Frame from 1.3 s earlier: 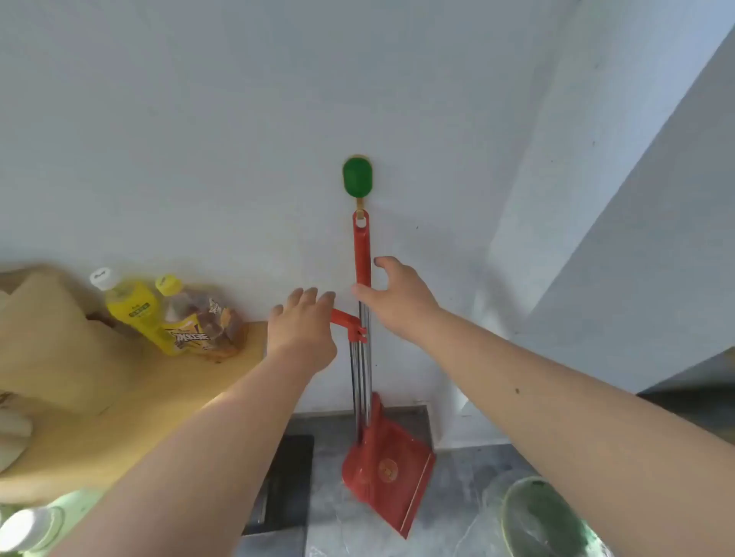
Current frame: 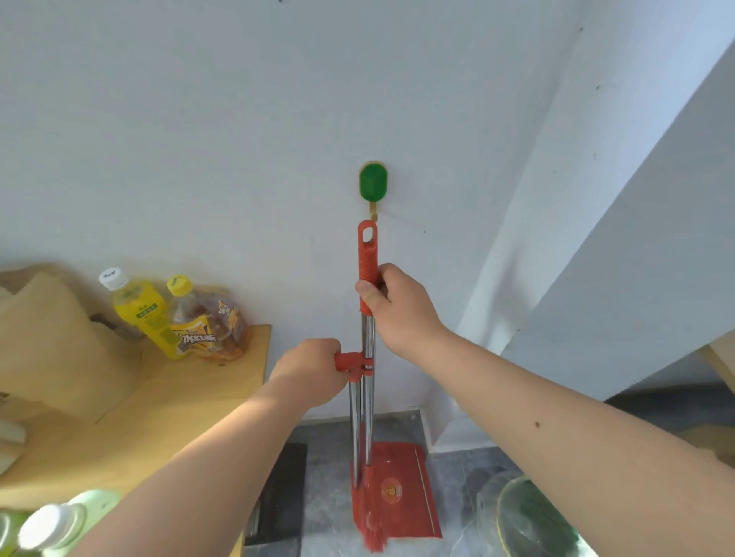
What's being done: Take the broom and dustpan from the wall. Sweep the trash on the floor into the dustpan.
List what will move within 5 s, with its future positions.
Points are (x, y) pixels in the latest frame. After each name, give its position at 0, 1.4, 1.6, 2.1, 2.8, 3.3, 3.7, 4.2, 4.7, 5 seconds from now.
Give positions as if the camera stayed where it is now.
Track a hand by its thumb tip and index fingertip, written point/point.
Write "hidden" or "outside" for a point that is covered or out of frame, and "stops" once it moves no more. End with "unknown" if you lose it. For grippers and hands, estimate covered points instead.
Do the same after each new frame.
red broom with metal pole: (369, 379) hidden hidden hidden hidden hidden hidden hidden outside hidden

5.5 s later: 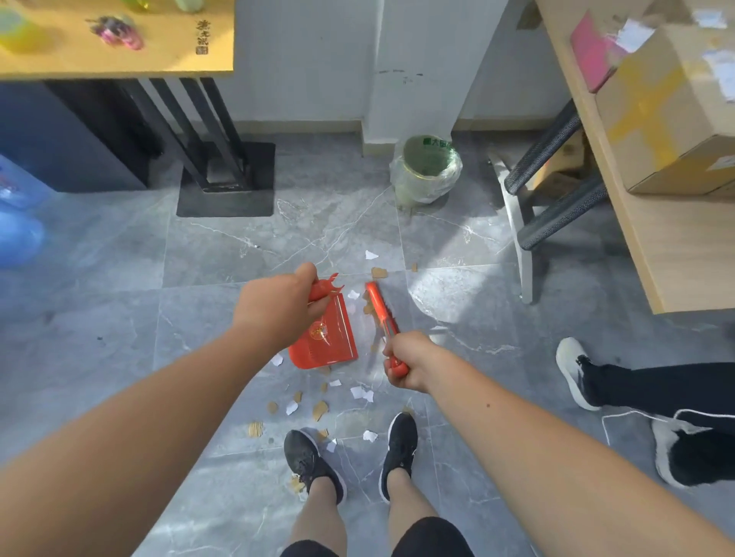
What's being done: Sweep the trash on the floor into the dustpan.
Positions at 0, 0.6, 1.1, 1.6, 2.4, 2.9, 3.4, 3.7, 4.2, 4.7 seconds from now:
red broom with metal pole: (388, 326) (297, 348) (377, 264) (443, 232) (386, 265) (313, 326) (253, 386) (240, 374) (241, 257) (231, 277)
red long-handled dustpan: (322, 334) (212, 362) (298, 300) (399, 246) (338, 281) (222, 362) (143, 448) (128, 463) (158, 377) (163, 360)
left hand: (330, 290)/(302, 286) (225, 296)/(196, 293) (311, 246)/(283, 245) (400, 215)/(375, 214) (333, 250)/(310, 252) (205, 325)/(178, 334) (127, 388)/(99, 401) (97, 394)/(66, 408) (127, 342)/(98, 362) (128, 333)/(101, 360)
right hand: (395, 358)/(387, 345) (316, 370)/(305, 359) (385, 286)/(379, 273) (446, 251)/(442, 241) (390, 295)/(380, 289) (330, 359)/(319, 355) (289, 402)/(281, 402) (270, 379)/(263, 375) (268, 278)/(260, 274) (269, 291)/(263, 288)

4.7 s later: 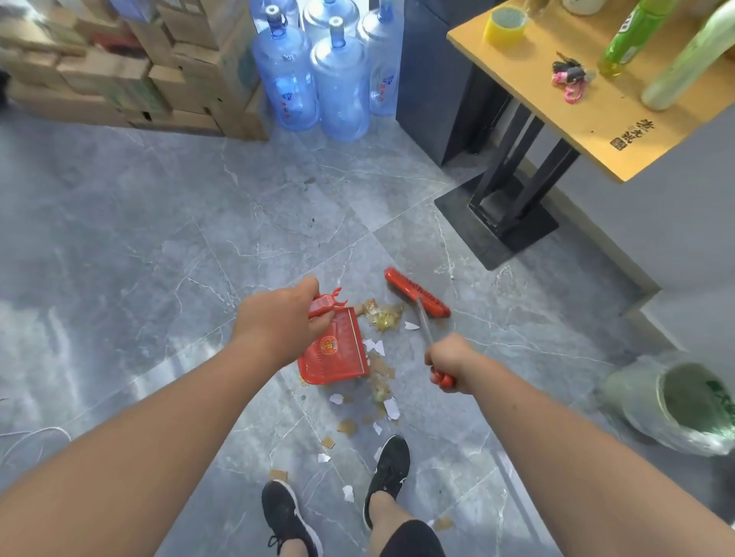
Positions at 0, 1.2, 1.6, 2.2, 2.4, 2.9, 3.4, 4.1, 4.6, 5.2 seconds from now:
red broom with metal pole: (425, 324) (297, 523) (314, 532) (446, 395) (457, 382) (386, 436) (288, 518) (229, 384) (191, 352) (182, 437)
red long-handled dustpan: (331, 346) outside outside (281, 499) (290, 472) (271, 483) outside (49, 484) (40, 380) (21, 400)
left hand: (337, 305)/(307, 300) (182, 522)/(153, 503) (205, 508)/(177, 492) (303, 418)/(271, 412) (307, 402)/(275, 393) (286, 409)/(254, 402) (138, 482)/(108, 475) (35, 393)/(2, 390) (66, 322)/(45, 312) (69, 355)/(52, 338)
right hand: (434, 366)/(434, 359) outside outside (465, 420)/(462, 412) (470, 413)/(464, 401) (407, 477)/(401, 466) (331, 542)/(329, 541) (254, 406)/(253, 402) (203, 370)/(201, 365) (186, 481)/(176, 479)

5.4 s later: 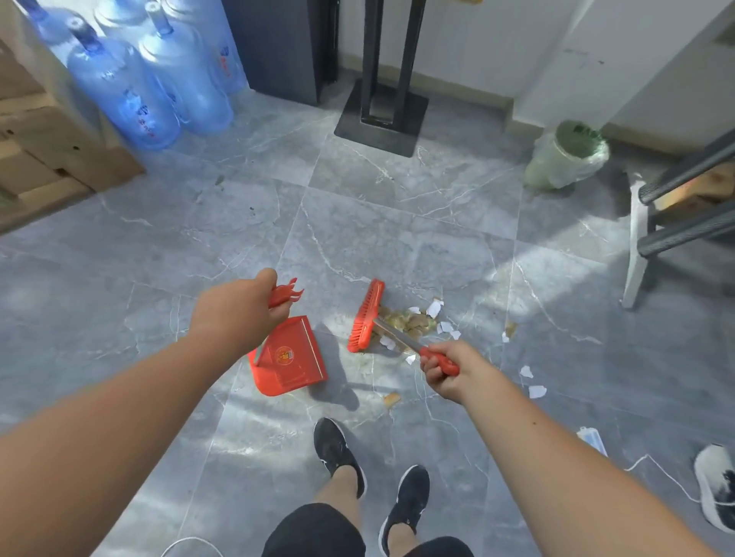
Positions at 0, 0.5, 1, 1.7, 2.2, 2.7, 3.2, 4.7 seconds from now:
red broom with metal pole: (397, 335) (456, 382) (476, 417) (415, 484) (519, 422) (576, 404) (643, 371) (632, 378)
red long-handled dustpan: (285, 355) (365, 412) (379, 473) (314, 514) (476, 459) (528, 409) (556, 363) (627, 336)
left hand: (287, 294)/(262, 296) (380, 357)/(353, 356) (364, 391)/(333, 393) (303, 431)/(265, 438) (468, 377)/(438, 371) (541, 340)/(517, 329) (643, 293)/(619, 275) (666, 306)/(650, 284)
right hand: (425, 351)/(423, 354) (480, 390)/(479, 387) (509, 413)/(510, 417) (457, 475)/(458, 486) (551, 424)/(561, 431) (614, 414)/(621, 422) (689, 396)/(696, 404) (627, 402)/(623, 386)

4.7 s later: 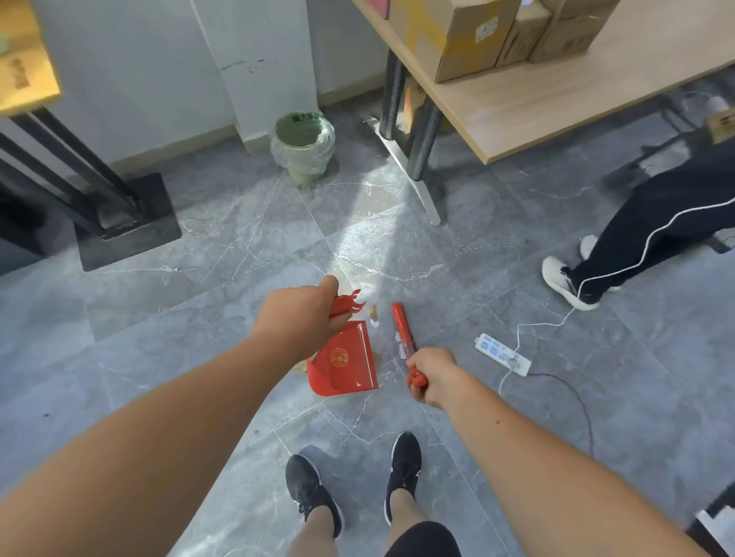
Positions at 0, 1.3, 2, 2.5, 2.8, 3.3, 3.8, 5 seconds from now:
red broom with metal pole: (408, 347) (243, 366) (215, 326) (224, 348) (220, 360) (198, 372) (200, 392) (163, 460)
red long-handled dustpan: (339, 357) (113, 389) (108, 422) (134, 457) (122, 478) (102, 479) (106, 480) (108, 510)
left hand: (349, 305)/(323, 299) (98, 329)/(63, 335) (91, 375)/(51, 390) (102, 420)/(65, 445) (89, 447)/(52, 476) (70, 455)/(33, 483) (71, 455)/(53, 469) (98, 460)/(77, 470)
right hand: (416, 372)/(407, 359) (273, 381)/(263, 377) (245, 329)/(236, 331) (259, 356)/(253, 354) (261, 363)/(256, 358) (232, 380)/(231, 378) (226, 407)/(223, 407) (196, 487)/(193, 483)

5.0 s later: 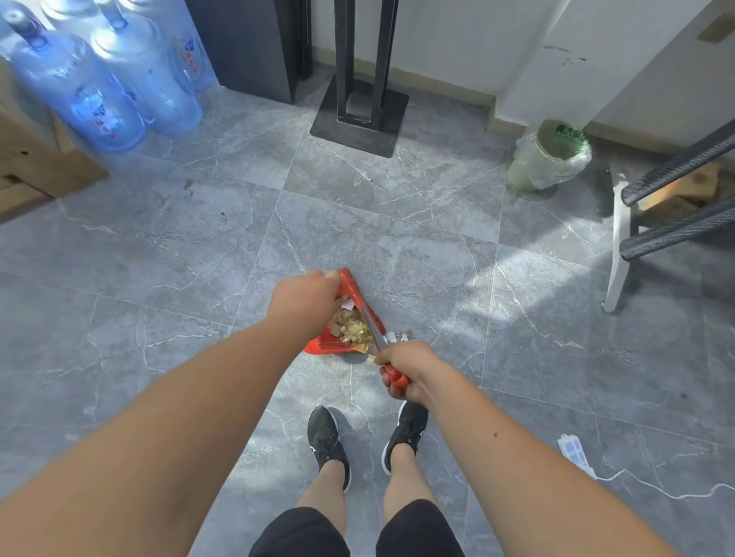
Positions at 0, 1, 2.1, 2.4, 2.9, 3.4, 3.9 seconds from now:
red broom with metal pole: (372, 328) (404, 319) (410, 352) (393, 352) (403, 352) (443, 374) (380, 359)
left hand: (342, 292)/(326, 287) (328, 295)/(309, 292) (316, 308)/(291, 302) (305, 315)/(280, 308) (301, 313)/(276, 308) (306, 305)/(279, 303) (304, 304)/(280, 300)
right hand: (383, 368)/(379, 362) (424, 351)/(425, 349) (404, 375)/(398, 364) (384, 379)/(374, 368) (395, 384)/(386, 367) (429, 401)/(429, 388) (366, 391)/(361, 378)

